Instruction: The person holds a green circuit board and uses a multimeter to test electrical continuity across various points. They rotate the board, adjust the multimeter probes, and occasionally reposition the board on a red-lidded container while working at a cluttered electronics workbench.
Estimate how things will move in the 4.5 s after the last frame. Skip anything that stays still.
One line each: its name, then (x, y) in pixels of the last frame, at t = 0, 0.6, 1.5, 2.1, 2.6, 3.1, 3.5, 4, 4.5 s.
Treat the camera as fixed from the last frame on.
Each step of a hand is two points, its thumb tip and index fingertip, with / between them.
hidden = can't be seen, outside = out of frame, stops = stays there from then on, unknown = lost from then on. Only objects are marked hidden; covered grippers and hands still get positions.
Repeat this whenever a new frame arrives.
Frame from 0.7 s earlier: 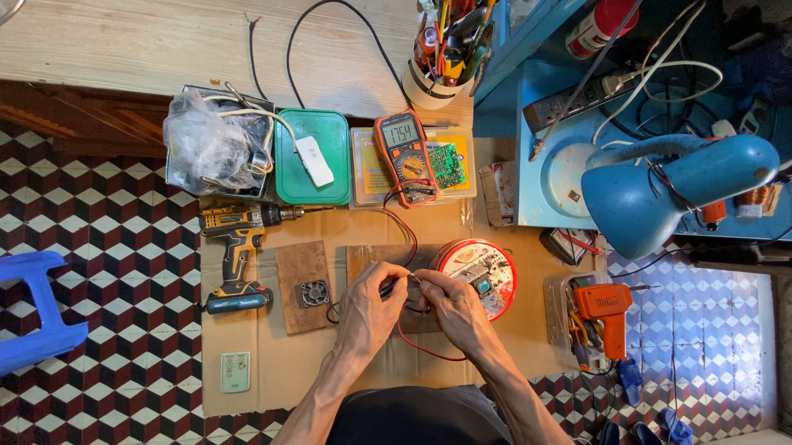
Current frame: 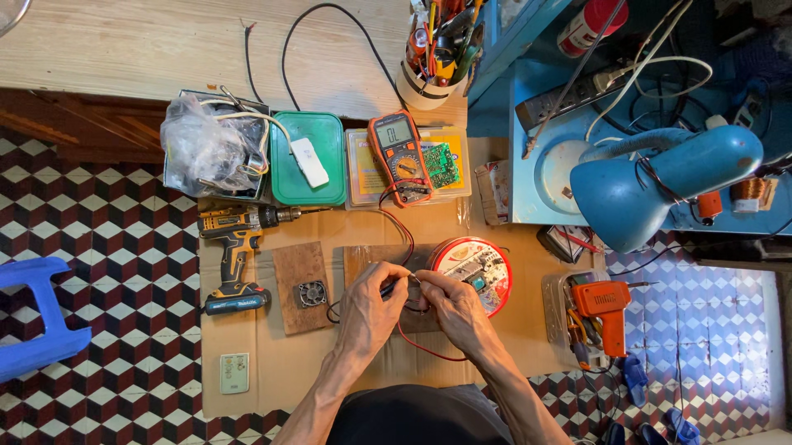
black multimeter probe: (387, 289) (388, 289) (383, 285) (416, 281) (416, 281) hidden hidden hidden hidden
red multimeter probe: (421, 286) (422, 286) (424, 282) hidden hidden hidden (482, 296) (512, 320) (512, 320)
left hand: (403, 279)/(401, 273) (405, 281)/(403, 275) (399, 277)/(395, 269) (398, 179)/(395, 176) (415, 194)/(410, 189) (422, 196)/(407, 185) (441, 281)/(443, 269) (483, 289)/(479, 274) (489, 288)/(483, 281)
right hand: (427, 284)/(415, 276) (428, 286)/(416, 277) (431, 284)/(415, 277) (466, 294)/(447, 281) (469, 296)/(450, 283) (475, 286)/(455, 275) (478, 274)/(458, 265) (500, 287)/(481, 276) (501, 291)/(482, 280)

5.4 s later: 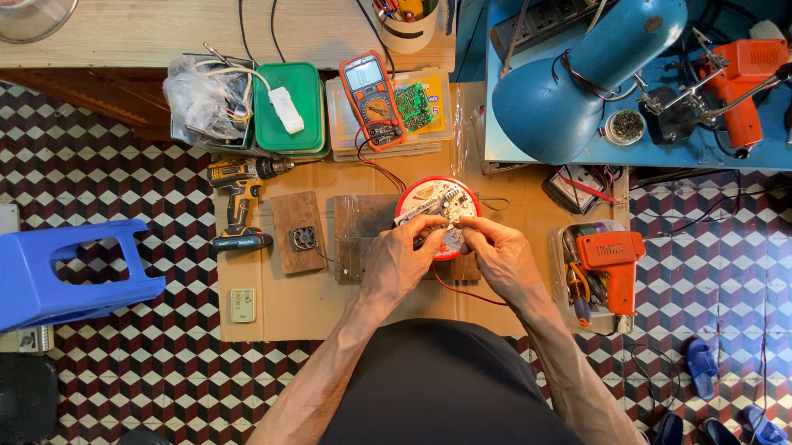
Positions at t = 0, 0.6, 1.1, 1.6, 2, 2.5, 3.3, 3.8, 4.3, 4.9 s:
black multimeter probe: (418, 242) (419, 241) (416, 239) hidden hidden hidden (403, 243) (521, 177) (544, 140) (555, 149)
red multimeter probe: (474, 252) hidden hidden hidden hidden hidden (452, 262) (526, 293) (558, 243) (587, 168)
left hand: (441, 233)/(441, 224) (437, 227)/(438, 223) (432, 230)/(435, 226) (425, 234)/(425, 228) (406, 238)/(407, 230) (399, 239)/(402, 234) (419, 239)/(411, 235) (546, 185)/(540, 191) (572, 135)/(564, 140) (578, 140)/(572, 135)
right hand: (468, 232)/(459, 222) (464, 234)/(452, 228) (463, 235)/(451, 229) (460, 238)/(447, 229) (448, 235)/(437, 231) (440, 239)/(430, 234) (446, 244)/(431, 237) (532, 257)/(508, 257) (552, 234)/(548, 236) (579, 156)/(585, 149)

